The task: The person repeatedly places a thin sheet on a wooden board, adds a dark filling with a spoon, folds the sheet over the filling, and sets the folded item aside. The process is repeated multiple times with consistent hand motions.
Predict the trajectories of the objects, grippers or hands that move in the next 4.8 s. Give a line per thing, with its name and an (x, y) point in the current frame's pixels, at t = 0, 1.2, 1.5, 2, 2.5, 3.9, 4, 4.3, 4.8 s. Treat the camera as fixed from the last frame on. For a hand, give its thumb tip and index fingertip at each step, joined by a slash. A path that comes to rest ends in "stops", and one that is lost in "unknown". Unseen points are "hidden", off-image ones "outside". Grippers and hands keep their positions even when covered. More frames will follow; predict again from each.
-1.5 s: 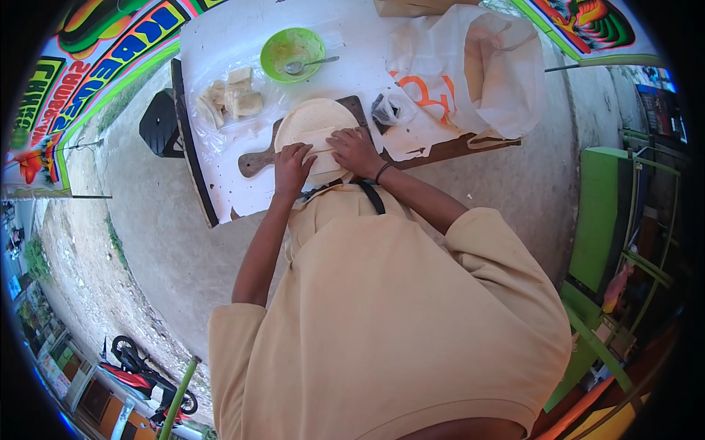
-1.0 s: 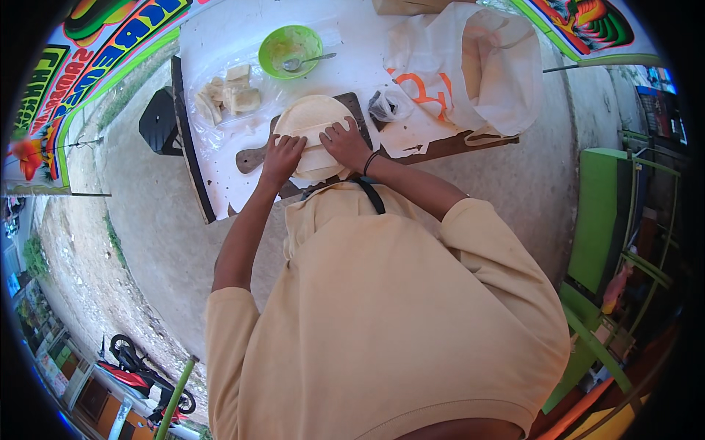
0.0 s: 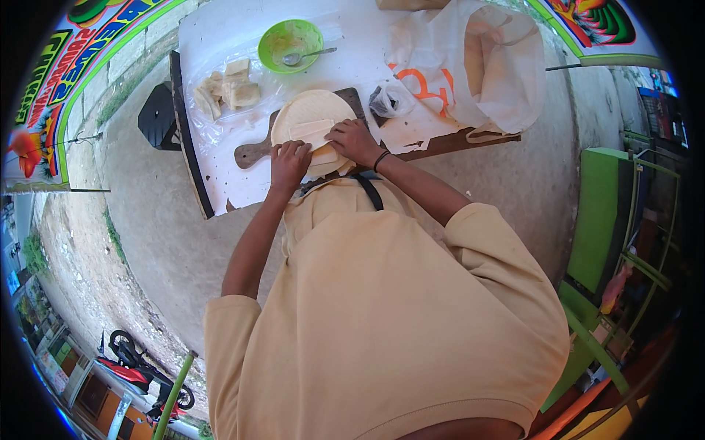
right hand: (332, 143)/(329, 141) (400, 102)/(401, 103) (391, 100)/(392, 103) (392, 99)/(394, 100) (393, 92)/(397, 91) (337, 152)/(325, 141) (338, 152)/(327, 141) (337, 149)/(330, 142) (331, 139)/(328, 126)

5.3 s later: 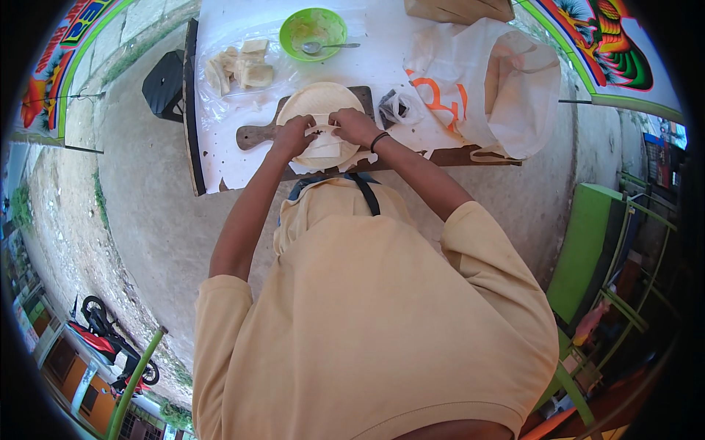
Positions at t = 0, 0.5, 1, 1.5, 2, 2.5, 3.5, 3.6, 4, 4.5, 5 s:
thin pale pastry wrapper: (322, 133) (324, 143) (322, 146) (319, 150) (316, 147) (319, 142) (322, 128) (323, 125) (320, 129) (315, 131) (238, 100)
left hand: (315, 137)/(312, 127) (313, 148)/(315, 141) (311, 153)/(313, 143) (317, 163)/(314, 143) (306, 152)/(305, 133) (316, 141)/(310, 135) (317, 136)/(312, 133) (316, 134)/(313, 134) (309, 135)/(308, 132) (316, 139)/(313, 139) (236, 104)/(244, 101)
right hand: (335, 134)/(333, 126) (339, 137)/(333, 136) (336, 157)/(329, 139) (328, 162)/(324, 141) (330, 149)/(325, 138) (324, 142)/(328, 137) (334, 128)/(335, 129) (333, 127)/(333, 127) (335, 125)/(333, 125) (321, 125)/(318, 122) (275, 84)/(269, 65)

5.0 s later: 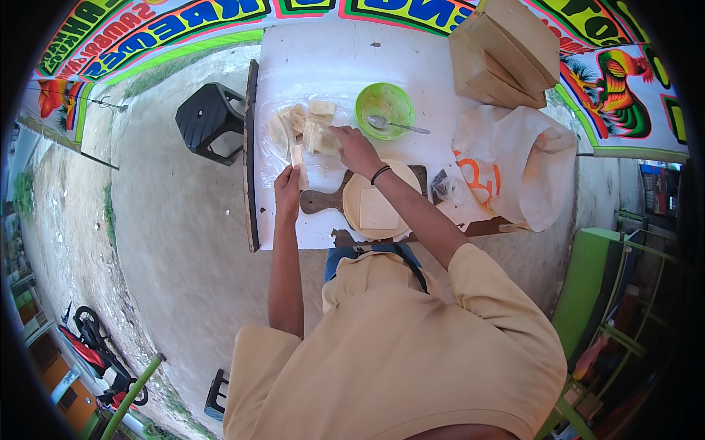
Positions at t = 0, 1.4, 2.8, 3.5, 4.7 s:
thin pale pastry wrapper: (297, 161) (315, 120) hidden hidden (347, 142)
metal spoon: (394, 125) (394, 125) (394, 125) (394, 125) (413, 125)
left hand: (297, 165)/(302, 162) (310, 130)/(303, 123) (337, 134)/(339, 128) (342, 146)/(343, 129) (351, 152)/(337, 139)
right hand: (336, 151)/(332, 130) (406, 205)/(406, 200) (401, 207)/(399, 202) (400, 214)/(398, 209) (437, 132)/(422, 133)

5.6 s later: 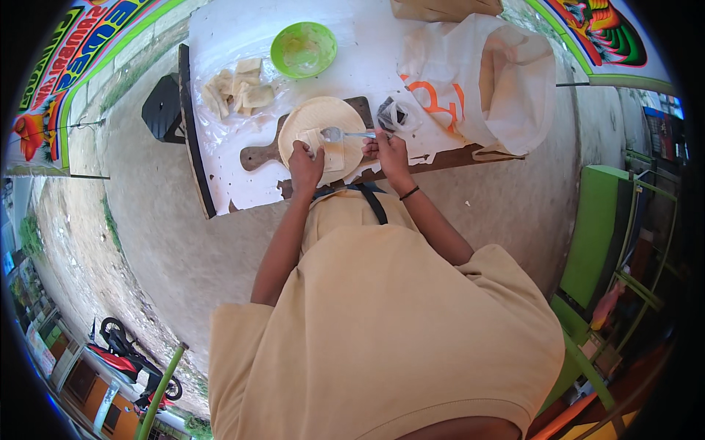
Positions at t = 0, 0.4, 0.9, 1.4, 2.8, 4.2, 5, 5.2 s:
thin pale pastry wrapper: (312, 141) (311, 141) (322, 157) (323, 159) (312, 142) (310, 135) (227, 91) (227, 91)
metal spoon: (347, 134) (341, 136) (335, 156) (340, 158) (353, 131) (362, 124) (357, 127) (346, 124)
left hand: (325, 149)/(308, 149) (322, 149)/(310, 148) (308, 151)/(303, 150) (307, 149)/(304, 150) (319, 157)/(321, 145) (316, 143)/(306, 140) (259, 136)/(261, 139) (297, 149)/(296, 152)
right hand: (378, 128)/(366, 133) (362, 134)/(356, 137) (350, 170)/(346, 160) (357, 173)/(353, 162) (377, 131)/(369, 132) (394, 125)/(382, 126) (387, 123)/(375, 126) (377, 119)/(366, 122)

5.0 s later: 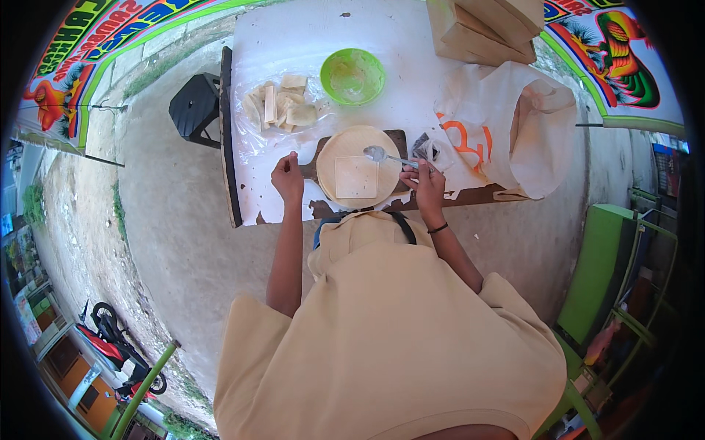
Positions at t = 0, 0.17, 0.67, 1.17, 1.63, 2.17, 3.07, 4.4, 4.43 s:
metal spoon: (391, 157) (382, 154) (378, 159) (382, 159) (386, 162) (387, 160) (364, 77) (373, 154) (373, 152)
left hand: (294, 154)/(295, 157) (331, 171)/(329, 174) (339, 180)/(337, 181) (340, 176)/(339, 176) (338, 178)/(326, 165) (344, 171)/(335, 166) (347, 171)/(340, 165) (333, 175)/(330, 161) (333, 175)/(330, 162)
right hand: (421, 158)/(409, 159) (413, 153)/(401, 154) (411, 160)/(398, 161) (415, 159)/(402, 161) (412, 162)/(402, 163) (411, 155)/(401, 158) (366, 73)/(371, 81) (400, 142)/(388, 149) (403, 140)/(391, 146)

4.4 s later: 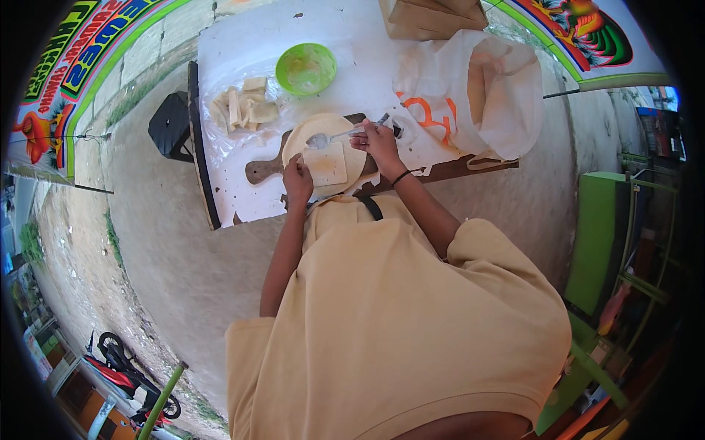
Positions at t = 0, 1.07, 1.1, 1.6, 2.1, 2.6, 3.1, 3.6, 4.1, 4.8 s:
metal spoon: (337, 135) (318, 77) stops
left hand: (304, 166)/(300, 153) (304, 163)/(300, 154) (304, 163)/(300, 154) (305, 161)/(302, 156) (304, 161)/(302, 155) (307, 161)/(304, 154) (318, 170)/(309, 154) (320, 171)/(308, 156) (317, 168)/(305, 156) (317, 190)/(316, 171)
right hand: (365, 119)/(354, 128) (397, 129)/(398, 129) (397, 129)/(398, 128) (395, 120)/(396, 119) (392, 117)/(391, 117) (323, 155)/(326, 154) (327, 157)/(326, 155) (315, 92)/(318, 92) (395, 105)/(395, 105) (349, 165)/(347, 155)

